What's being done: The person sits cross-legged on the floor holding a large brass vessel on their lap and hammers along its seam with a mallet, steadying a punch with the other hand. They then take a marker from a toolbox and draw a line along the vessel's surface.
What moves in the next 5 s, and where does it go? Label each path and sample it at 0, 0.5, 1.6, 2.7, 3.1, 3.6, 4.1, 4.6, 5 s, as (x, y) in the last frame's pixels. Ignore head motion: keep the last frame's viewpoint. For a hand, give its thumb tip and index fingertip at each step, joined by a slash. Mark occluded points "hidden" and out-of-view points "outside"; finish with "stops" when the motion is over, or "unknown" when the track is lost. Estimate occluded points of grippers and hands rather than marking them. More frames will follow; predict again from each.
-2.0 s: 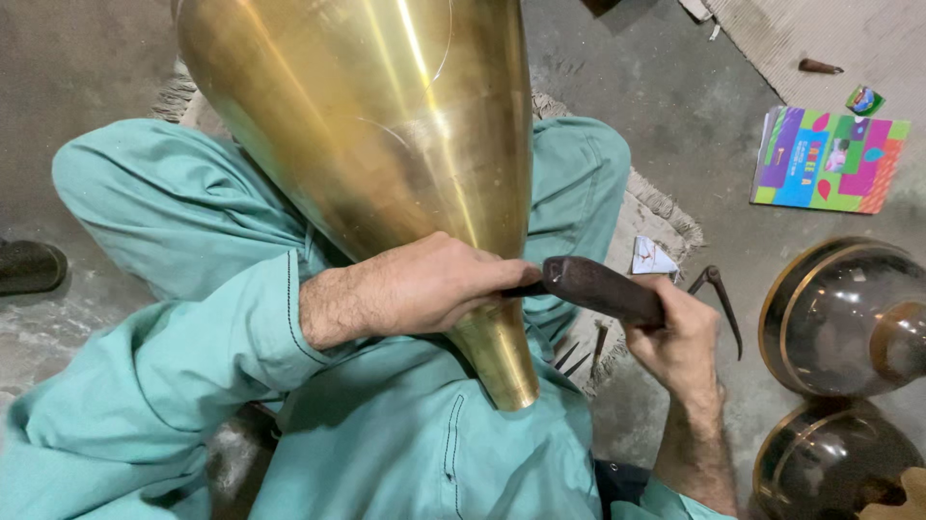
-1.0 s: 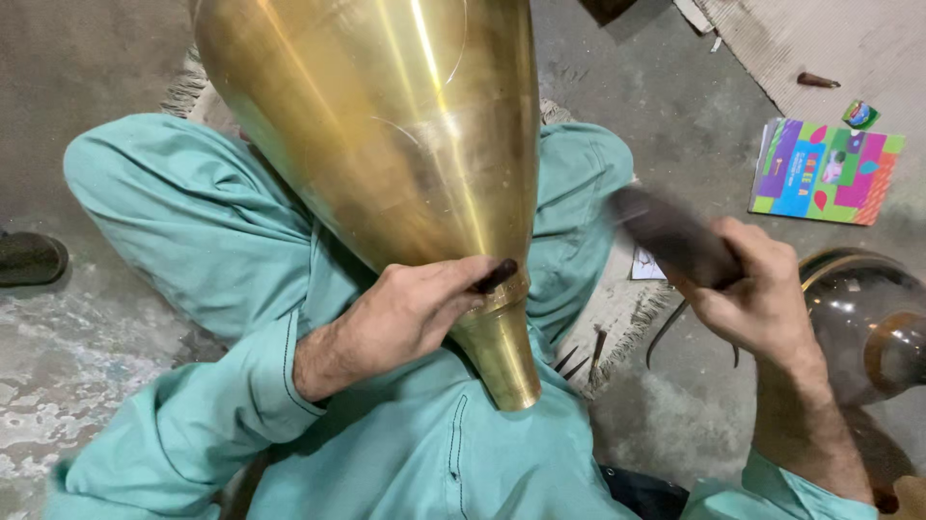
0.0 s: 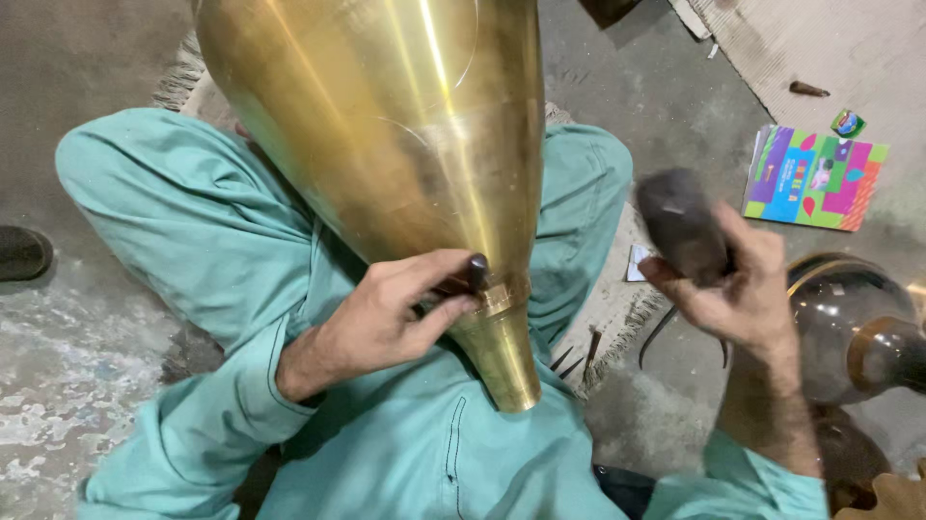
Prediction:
dark wooden mallet stick: (694, 243) (600, 290) (661, 303) (686, 314) (646, 313) (711, 298) (680, 297) (687, 239) (572, 181)
small dark metal punch: (477, 276) (538, 302) (536, 299) (526, 300) (518, 307) (517, 302) (512, 308) (490, 288) (451, 276)
left hand: (465, 304)/(476, 260) (502, 315)/(550, 290) (511, 317)/(555, 292) (499, 313)/(548, 288) (488, 317)/(543, 291) (492, 316)/(536, 292) (479, 321)/(528, 292) (473, 311)/(493, 270) (455, 301)/(452, 268)
right hand: (653, 267)/(669, 217) (586, 309)/(606, 292) (631, 299)/(657, 290) (637, 296)/(654, 289) (648, 313)/(646, 292) (649, 294)/(665, 286) (639, 290)/(657, 276) (638, 268)/(663, 242) (596, 210)/(605, 169)

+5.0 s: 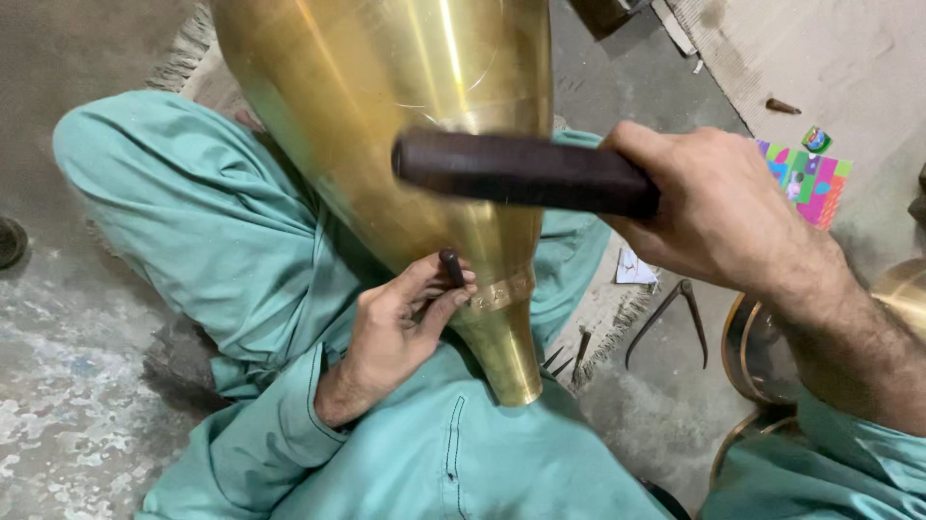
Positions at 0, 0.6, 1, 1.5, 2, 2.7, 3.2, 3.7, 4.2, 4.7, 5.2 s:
dark wooden mallet stick: (579, 179) (589, 160) (597, 144) (594, 170) (598, 197) (696, 267) (659, 296) (699, 352) (660, 296) (590, 268) (636, 201)
small dark metal punch: (454, 272) (440, 295) (429, 305) (437, 298) (471, 277) (517, 289) (526, 296) (534, 323) (482, 259) (471, 279) (474, 277)
left hand: (458, 297)/(456, 263) (457, 311)/(437, 290) (455, 314)/(427, 294) (455, 307)/(447, 286) (477, 298)/(476, 274) (494, 306)/(528, 278) (501, 307)/(549, 286) (487, 323)/(559, 319) (469, 287)/(492, 240) (469, 305)/(471, 263) (469, 303)/(471, 260)
right hand: (601, 208)/(611, 168) (548, 195)/(549, 182) (555, 159)/(542, 138) (546, 197)/(548, 178) (620, 208)/(599, 183) (643, 265)/(669, 274) (650, 300)/(659, 274) (638, 316)/(666, 306) (607, 305)/(620, 296) (563, 290)/(575, 275) (605, 253)/(636, 230)

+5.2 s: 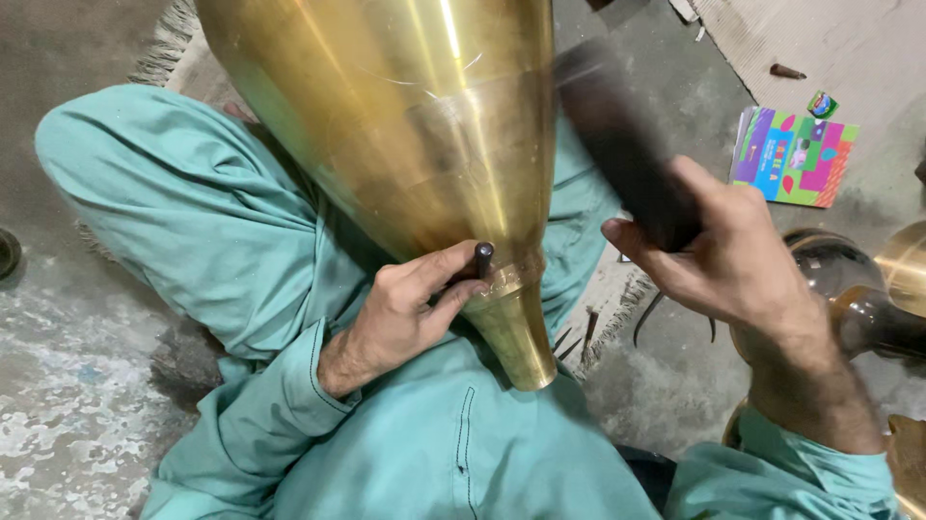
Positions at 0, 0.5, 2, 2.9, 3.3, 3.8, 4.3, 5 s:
dark wooden mallet stick: (647, 176) (630, 249) (678, 303) (642, 313) (625, 259) (729, 275) (648, 289) (652, 259)
small dark metal punch: (482, 263) (499, 277) (520, 303) (506, 302) (516, 275) (528, 286) (510, 288) (484, 281)
left hand: (478, 291)/(478, 246) (499, 300)/(519, 271) (474, 306)/(538, 291) (466, 306)/(517, 290) (490, 288)/(530, 264) (474, 289)/(545, 272) (492, 300)/(532, 272) (473, 300)/(497, 262)
right hand: (616, 232)/(647, 206) (677, 270)/(663, 234) (659, 307)/(677, 272) (678, 317)/(666, 293) (631, 283)/(645, 249) (651, 284)/(665, 270) (680, 301)/(672, 269) (686, 265)/(672, 238)

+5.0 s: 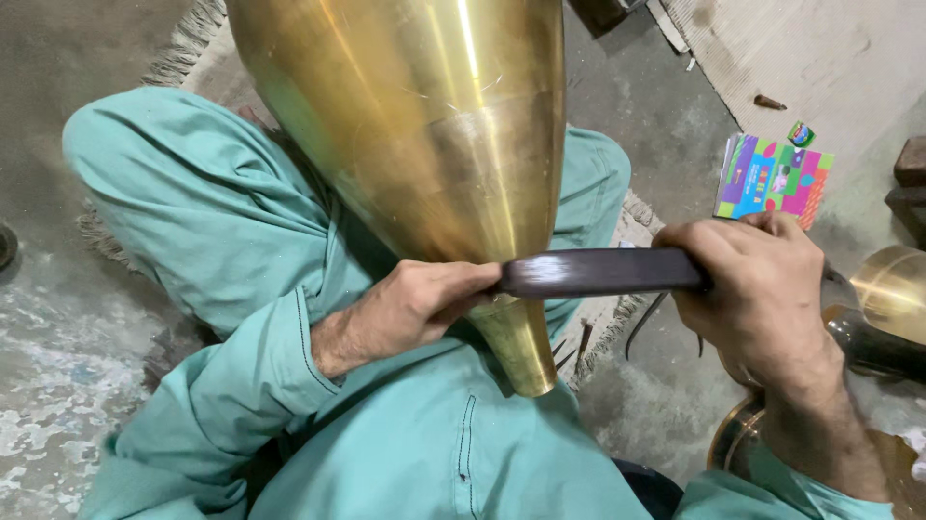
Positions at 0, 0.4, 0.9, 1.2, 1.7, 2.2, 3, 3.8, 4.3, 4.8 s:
large brass vessel: (430, 113) (430, 113) (430, 113) (430, 113) (440, 87) (463, 77) (414, 85) (445, 96) stops
dark wooden mallet stick: (651, 270) (665, 246) (612, 207) (624, 160) (601, 145) (614, 130) (559, 146) (621, 258) (570, 284) (623, 289)
small dark metal punch: (492, 287) (475, 285) (466, 277) (392, 255) (254, 20) outside outside (547, 262) (552, 264) (565, 268)
left hand: (480, 306)/(505, 269) (478, 303)/(489, 270) (469, 297)/(469, 272) (416, 273)/(398, 242) (272, 40)/(264, 15) outside outside (531, 288)/(549, 252) (535, 287)/(571, 255) (537, 284)/(572, 258)
right hand: (683, 277)/(671, 251) (677, 251)/(665, 226) (632, 222)/(622, 183) (631, 199)/(647, 170) (578, 156)/(562, 148) (596, 131)/(574, 141) (543, 136)/(521, 145) (577, 280)/(586, 269) (572, 302)/(582, 282) (602, 292)/(618, 288)

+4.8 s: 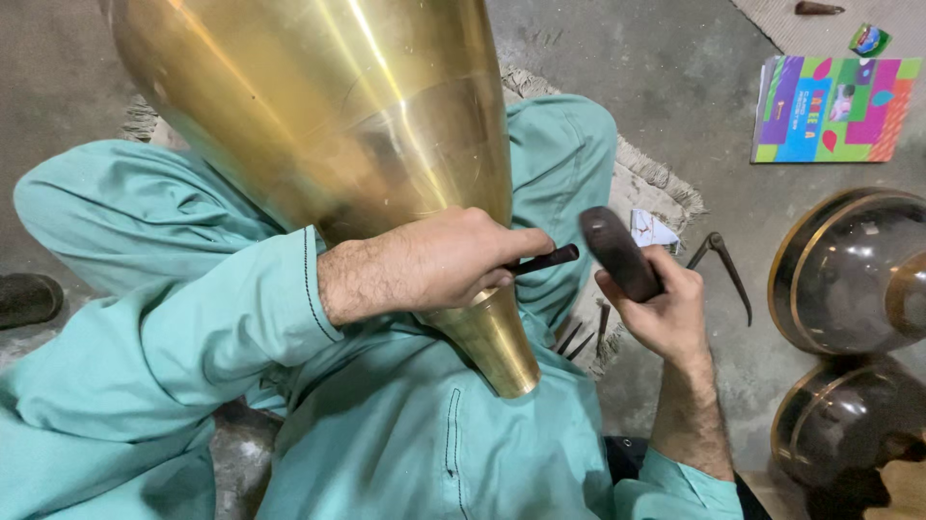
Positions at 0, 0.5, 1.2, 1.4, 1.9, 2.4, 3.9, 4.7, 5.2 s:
dark wooden mallet stick: (629, 267) (637, 273) (628, 257) (589, 260) (640, 268) (632, 236) (533, 183) (589, 166) (646, 224)
small dark metal punch: (538, 261) (535, 267) (526, 271) (531, 269) (526, 273) (498, 262) (417, 301) (444, 264) (505, 265)
left hand: (509, 282)/(546, 250) (506, 289)/(544, 257) (496, 294)/(531, 262) (499, 292)/(539, 258) (496, 296)/(533, 267) (479, 291)/(498, 249) (446, 305)/(417, 287) (457, 289)/(451, 256) (485, 293)/(500, 254)
right hand: (606, 273)/(624, 267) (615, 273)/(632, 270) (611, 270)/(628, 254) (596, 275)/(607, 252) (627, 271)/(636, 256) (634, 245)/(651, 220) (560, 188)/(549, 156) (607, 180)/(596, 152) (620, 236)/(647, 223)

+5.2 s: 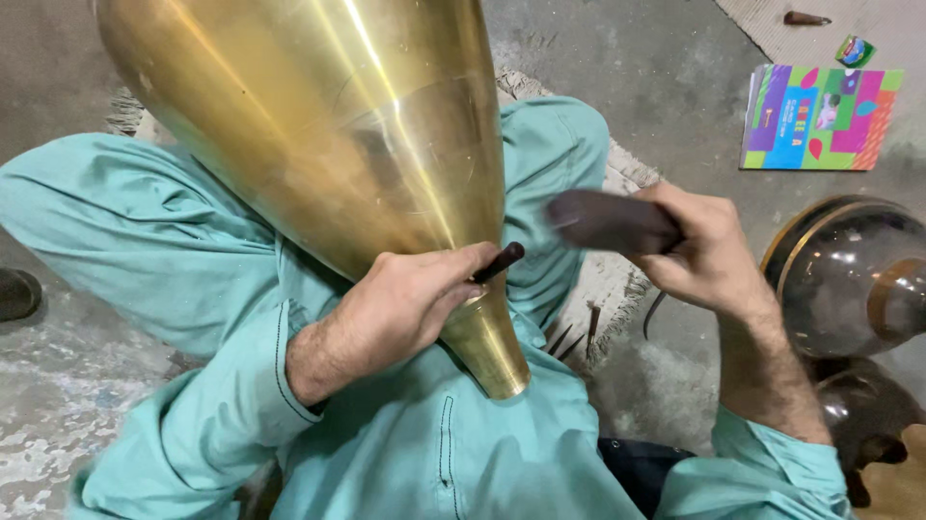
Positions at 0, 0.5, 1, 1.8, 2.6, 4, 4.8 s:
dark wooden mallet stick: (637, 227) (656, 287) (616, 326) (632, 171) (655, 255) (636, 300) (578, 265)
small dark metal punch: (496, 266) (522, 295) (525, 329) (452, 259) (499, 282) (490, 309) (506, 286)
left hand: (477, 294)/(492, 255) (484, 312)/(532, 286) (466, 317)/(539, 312) (447, 288)/(448, 237) (471, 301)/(510, 265) (444, 316)/(511, 297) (465, 305)/(521, 272)
right hand: (611, 238)/(638, 226) (596, 281)/(615, 271) (606, 297)/(627, 295) (577, 231)/(597, 217) (614, 279)/(624, 254) (625, 304)/(631, 285) (581, 288)/(593, 265)

